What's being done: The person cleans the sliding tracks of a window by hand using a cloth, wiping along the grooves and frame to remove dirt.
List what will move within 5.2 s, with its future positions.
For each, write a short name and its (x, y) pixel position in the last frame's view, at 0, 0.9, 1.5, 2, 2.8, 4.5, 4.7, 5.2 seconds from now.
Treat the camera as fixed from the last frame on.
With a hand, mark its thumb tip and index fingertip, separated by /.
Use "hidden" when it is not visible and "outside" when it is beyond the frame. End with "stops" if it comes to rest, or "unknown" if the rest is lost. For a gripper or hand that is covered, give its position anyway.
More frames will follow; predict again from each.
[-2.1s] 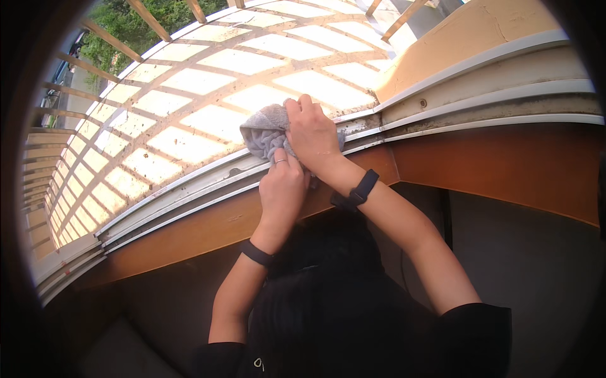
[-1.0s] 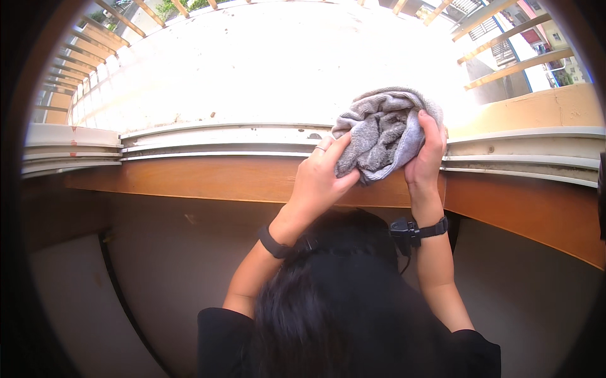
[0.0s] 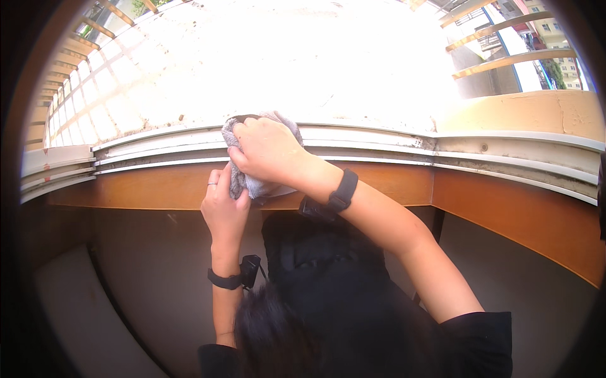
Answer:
gray cleaning cloth: (258, 159) (167, 166) (145, 162) (118, 168) (132, 161) (117, 164) (132, 160) (118, 166)
left hand: (241, 187)/(231, 162) (165, 192)/(150, 174) (152, 193)/(139, 176) (120, 185)/(109, 180) (140, 187)/(124, 174) (117, 186)/(107, 173) (133, 183)/(124, 170) (117, 185)/(107, 175)
right hand: (235, 148)/(244, 140) (147, 164)/(156, 150) (135, 170)/(142, 155) (103, 173)/(109, 161) (125, 167)/(125, 149) (105, 169)/(110, 151) (124, 166)/(130, 148) (107, 167)/(111, 150)

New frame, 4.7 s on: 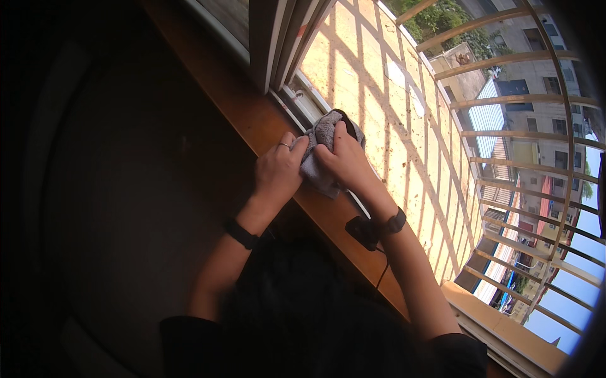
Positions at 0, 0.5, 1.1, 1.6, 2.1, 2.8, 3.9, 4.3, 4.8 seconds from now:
gray cleaning cloth: (329, 151) (294, 118) (306, 123) (314, 114) (327, 132) (317, 112) (314, 113) stops
left hand: (296, 157)/(305, 139) (266, 124)/(269, 102) (278, 138)/(277, 113) (293, 131)/(285, 109) (308, 157)/(304, 133) (308, 142)/(296, 122) (300, 142)/(290, 120) (305, 154)/(297, 131) (304, 151)/(295, 128)
right hand: (320, 145)/(334, 136) (288, 103)/(301, 93) (299, 110)/(310, 91) (301, 90)/(304, 76) (325, 126)/(328, 106) (310, 109)/(317, 92) (303, 105)/(305, 87) (310, 117)/(313, 98) (306, 116)/(310, 100)

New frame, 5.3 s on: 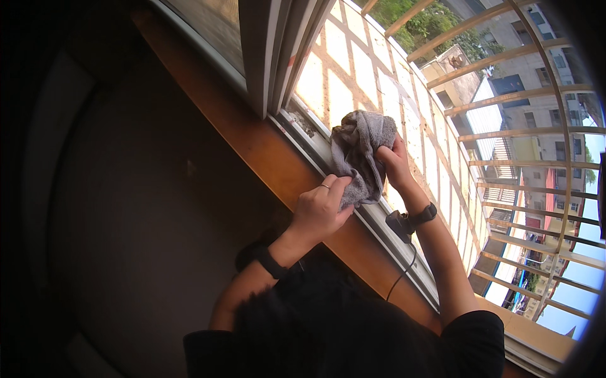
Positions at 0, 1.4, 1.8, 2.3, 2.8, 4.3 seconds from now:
gray cleaning cloth: (361, 156) (330, 203) (320, 198) (362, 212) (311, 190) (324, 184)
left hand: (349, 204)/(349, 180) (244, 206)/(252, 193) (252, 171)/(270, 153) (246, 220)/(253, 214) (257, 212)/(262, 204) (264, 217)/(267, 208)
right hand: (376, 150)/(369, 128) (370, 191)/(362, 200) (359, 213)/(364, 210) (450, 179)/(451, 171) (314, 126)/(309, 123) (340, 138)/(343, 130)

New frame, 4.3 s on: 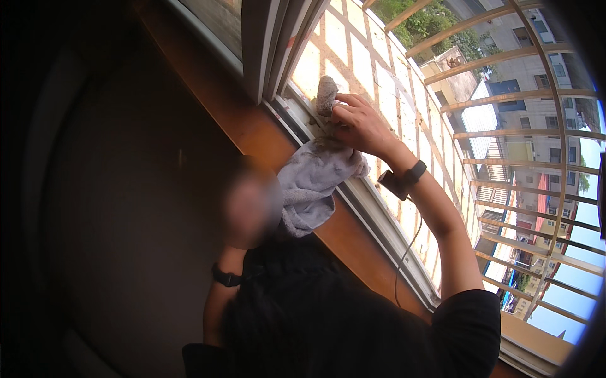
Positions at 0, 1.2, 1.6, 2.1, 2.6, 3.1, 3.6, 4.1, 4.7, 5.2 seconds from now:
gray cleaning cloth: (317, 173) (327, 165) (307, 179) (317, 178) (306, 189) (309, 162) (293, 172) (292, 172) (296, 168) (296, 161)
left hand: (255, 206)/(258, 196) (259, 193)/(262, 187) (259, 196)/(264, 190) (268, 206)/(273, 204) (253, 202)/(259, 199) (243, 197)/(249, 194) (245, 194)/(254, 192) (245, 191)/(254, 189) (250, 179)/(258, 177) (243, 182)/(251, 179)
right hand: (335, 128)/(338, 119) (393, 103)/(391, 95) (321, 122)/(328, 119) (355, 112)/(366, 105) (314, 130)/(318, 127) (345, 91)/(346, 100) (286, 103)/(294, 94) (283, 90)/(287, 89) (291, 99)/(298, 92) (333, 64)/(335, 71)

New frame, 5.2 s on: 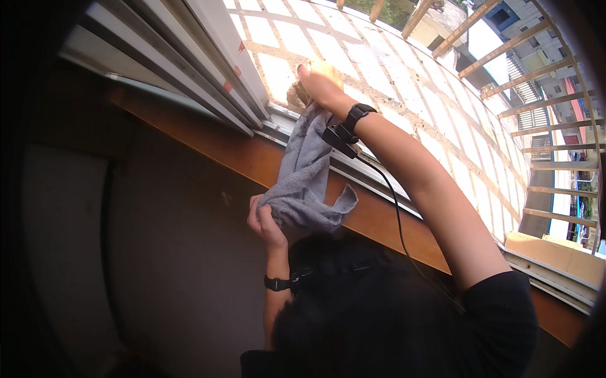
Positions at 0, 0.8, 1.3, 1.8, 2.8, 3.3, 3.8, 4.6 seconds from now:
gray cleaning cloth: (307, 168) (305, 178) (309, 177) (306, 180) (328, 191) (311, 177) (321, 175) (305, 174)
left hand: (267, 206)/(274, 200) (267, 206)/(273, 200) (272, 210)/(278, 204) (269, 208)/(276, 202) (281, 200)/(284, 196) (259, 172)/(250, 170) (271, 168)/(264, 165) (270, 168)/(262, 165)
right hand: (299, 68)/(305, 72) (274, 101)/(279, 98) (287, 118)/(292, 106) (287, 107)/(288, 106) (347, 142)/(349, 136) (305, 124)/(315, 117) (309, 141)/(320, 125) (269, 120)/(276, 112)

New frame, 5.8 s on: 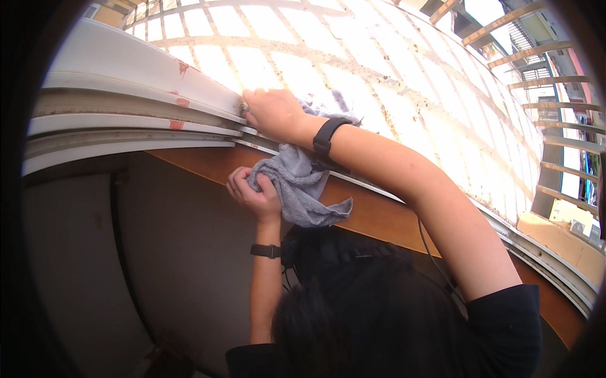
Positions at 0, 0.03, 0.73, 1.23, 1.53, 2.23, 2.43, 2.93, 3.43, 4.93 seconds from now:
gray cleaning cloth: (299, 174) (299, 174) (302, 175) (303, 173) (303, 169) (298, 161) (300, 163) (293, 157) (293, 167) (288, 151)
right hand: (249, 114)/(256, 105) (250, 114)/(256, 105) (248, 117)/(255, 107) (253, 96)/(260, 96) (264, 81)/(270, 82) (267, 68)/(265, 70) (272, 72)/(271, 83) (258, 93)/(269, 97) (249, 118)/(248, 117) (271, 94)/(265, 90)

